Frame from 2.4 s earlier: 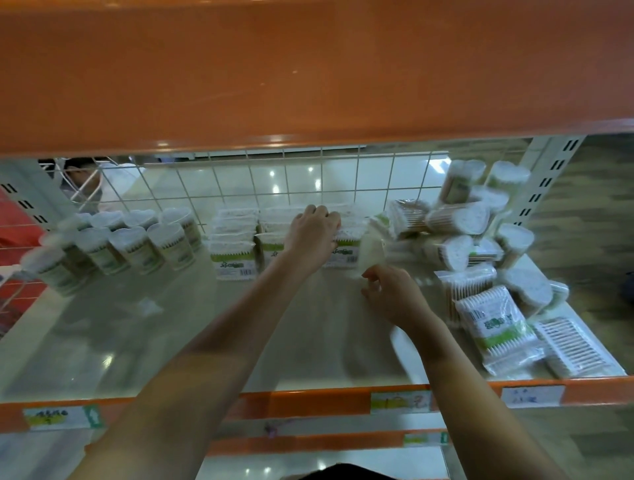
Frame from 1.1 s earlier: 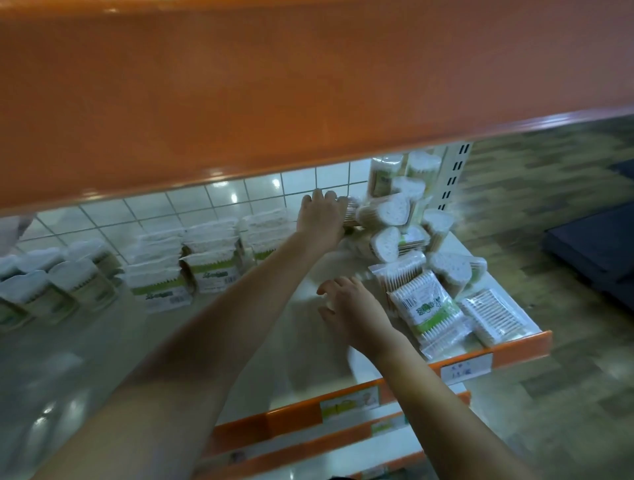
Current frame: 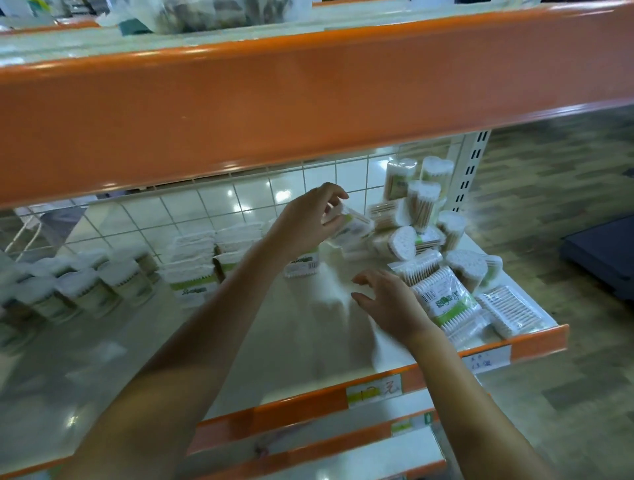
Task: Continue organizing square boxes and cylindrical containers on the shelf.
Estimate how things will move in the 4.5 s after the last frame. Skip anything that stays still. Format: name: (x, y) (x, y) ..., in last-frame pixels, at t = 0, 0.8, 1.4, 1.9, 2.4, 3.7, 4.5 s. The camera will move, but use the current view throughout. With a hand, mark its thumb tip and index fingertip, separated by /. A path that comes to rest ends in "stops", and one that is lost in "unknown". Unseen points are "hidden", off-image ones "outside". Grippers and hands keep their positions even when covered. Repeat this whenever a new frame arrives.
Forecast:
green-label cotton swab packet: (349, 227) (298, 315) (256, 313) (246, 293) (240, 278) stops
green-label cotton swab packet: (447, 300) (447, 300) (447, 300) (447, 300) (447, 300) (441, 294) (428, 291)
left hand: (346, 213)/(345, 194) (303, 285)/(305, 274) (246, 312)/(246, 295) (238, 284)/(235, 267) (232, 268)/(230, 252) (397, 319)/(397, 303) (413, 283)/(416, 291)
right hand: (354, 290)/(354, 275) (311, 321)/(310, 317) (274, 324)/(266, 312) (282, 304)/(280, 290) (267, 283)/(273, 286) (442, 299)/(448, 291) (445, 301)/(450, 295)

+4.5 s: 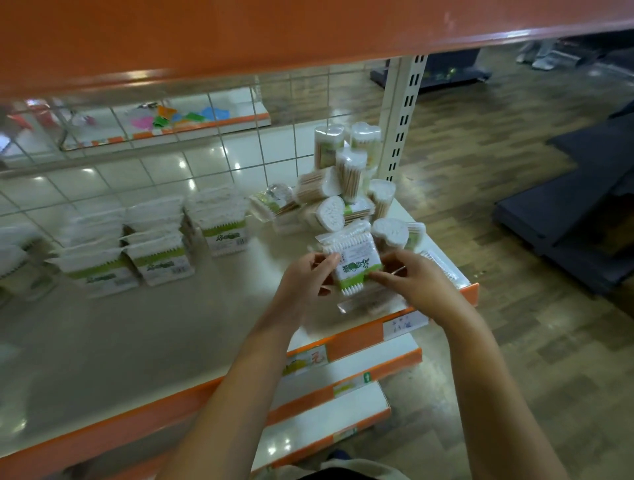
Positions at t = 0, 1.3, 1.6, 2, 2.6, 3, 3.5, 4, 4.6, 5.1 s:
green-label cotton swab packet: (355, 261) (172, 294) (175, 308) (185, 282) (227, 258) (228, 243) (227, 242) (216, 241) stops
green-label cotton swab packet: (274, 201) (274, 201) (274, 201) (274, 201) (274, 201) (274, 201) (274, 201) (282, 196) (290, 197) (287, 192)
left hand: (337, 254)/(342, 262) (170, 289)/(170, 294) (179, 292)/(178, 298) (164, 281)/(164, 269) (212, 244)/(206, 235) (217, 229)/(207, 217) (217, 227)/(209, 208) (273, 211)/(269, 200) (271, 206)/(270, 190) (279, 187)/(275, 177)
right hand: (366, 270)/(373, 264) (191, 269)/(198, 237) (189, 291)/(186, 283) (215, 279)/(215, 272) (257, 269)/(259, 263) (252, 253)/(258, 248) (253, 248)/(256, 243) (273, 259)/(277, 244) (283, 267)/(279, 249) (284, 266)/(282, 249)

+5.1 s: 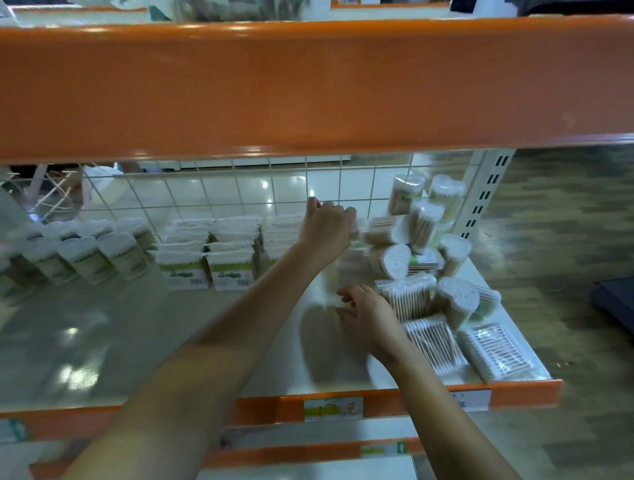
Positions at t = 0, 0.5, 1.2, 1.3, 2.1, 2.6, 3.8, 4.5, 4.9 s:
green-label cotton swab packet: (355, 231) (315, 276) (216, 325) (202, 321) (190, 280) (190, 277) (179, 278) stops
clear cotton swab packet: (436, 344) (436, 344) (436, 344) (436, 344) (436, 344) (436, 344) (436, 344) (429, 344) (408, 330)
left hand: (348, 226)/(346, 215) (313, 273)/(317, 246) (192, 328)/(190, 320) (174, 322)/(177, 306) (164, 283)/(160, 268) (171, 283)/(153, 261) (328, 322)/(330, 306) (413, 332)/(401, 339) (400, 317)/(394, 320)
right hand: (337, 303)/(338, 285) (330, 300)/(337, 277) (221, 339)/(222, 329) (212, 339)/(212, 328) (199, 311)/(205, 293) (200, 305)/(206, 293) (344, 308)/(354, 289) (437, 342)/(442, 323) (428, 333)/(428, 317)

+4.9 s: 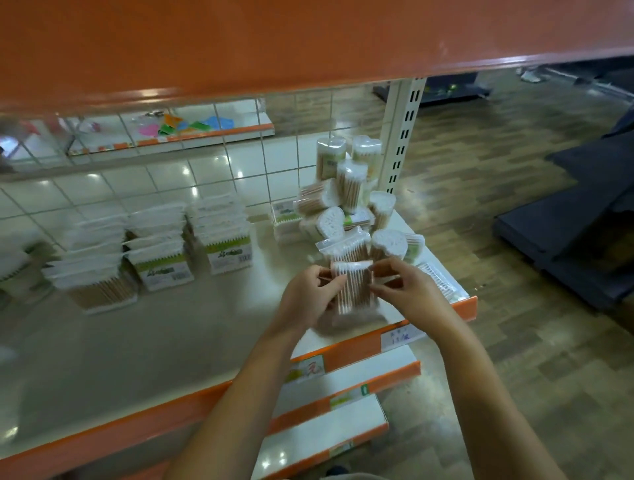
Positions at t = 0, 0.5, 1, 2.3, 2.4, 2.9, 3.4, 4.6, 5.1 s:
clear cotton swab packet: (353, 285) (277, 287) (201, 270) (167, 276) (167, 276) (154, 273) stops
clear cotton swab packet: (345, 247) (345, 247) (345, 247) (345, 247) (345, 247) (345, 247) (347, 256) (247, 281) (237, 268)
left hand: (343, 275)/(339, 279) (257, 273)/(265, 268) (187, 289)/(201, 281) (150, 269)/(148, 244) (153, 270)/(146, 242) (211, 263)/(206, 231) (337, 275)/(326, 257) (233, 276)/(230, 257) (223, 256)/(221, 244)
right hand: (369, 283)/(367, 269) (288, 272)/(287, 259) (219, 270)/(222, 264) (180, 284)/(193, 275) (179, 281)/(193, 266) (220, 292)/(228, 275) (344, 294)/(349, 283) (267, 300)/(268, 288) (255, 278)/(258, 273)

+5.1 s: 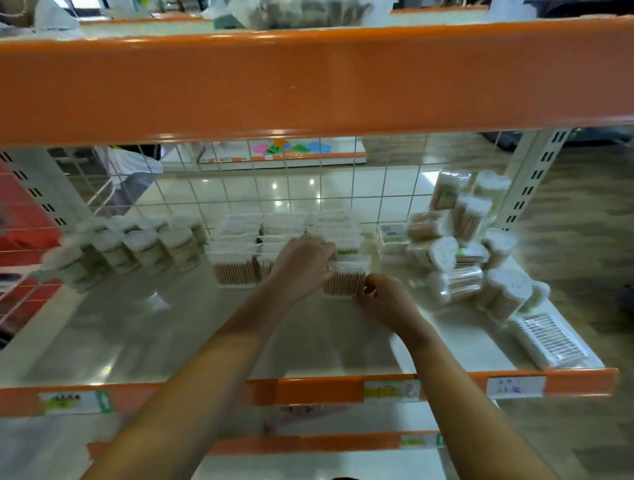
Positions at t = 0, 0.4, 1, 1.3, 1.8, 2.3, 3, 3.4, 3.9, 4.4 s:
clear cotton swab packet: (345, 277) (340, 267) (336, 265) stops
heart-shaped cotton swab container: (504, 293) (504, 293) (504, 293) (504, 293) (509, 288) (502, 285) (359, 295) (267, 322) (123, 369) (84, 345)
left hand: (339, 263)/(337, 252) (332, 251)/(336, 231) (340, 252)/(343, 226) (398, 274)/(402, 247) (471, 302)/(472, 281) (477, 302)/(470, 278) (365, 321)/(362, 308) (282, 349)/(272, 326) (133, 390)/(139, 372) (94, 367)/(95, 353)
right hand: (358, 289)/(360, 286) (355, 281)/(359, 280) (362, 282)/(368, 270) (407, 286)/(411, 272) (502, 292)/(522, 270) (492, 290)/(503, 261) (358, 291)/(353, 265) (258, 315)/(254, 290) (106, 361)/(101, 329) (70, 337)/(68, 310)

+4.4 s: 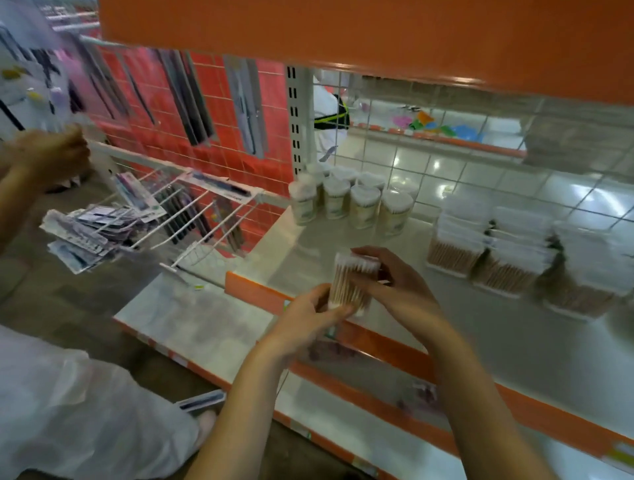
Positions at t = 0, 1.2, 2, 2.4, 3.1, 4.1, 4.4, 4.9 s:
heart-shaped cotton swab container: (353, 283) (319, 247) (292, 262) (300, 240) (325, 218) (325, 209) stops
left hand: (355, 305)/(354, 292) (327, 264)/(320, 255) (293, 238)/(316, 228) (312, 236)/(331, 216) (335, 220)/(338, 193) (322, 221)/(318, 197) (332, 218)/(333, 199) (395, 303)/(417, 283)
right hand: (350, 273)/(351, 249) (325, 236)/(357, 221) (302, 251)/(298, 246) (318, 264)/(327, 256) (325, 245)/(347, 237) (325, 230)/(343, 228) (336, 237)/(351, 233) (419, 293)/(441, 297)

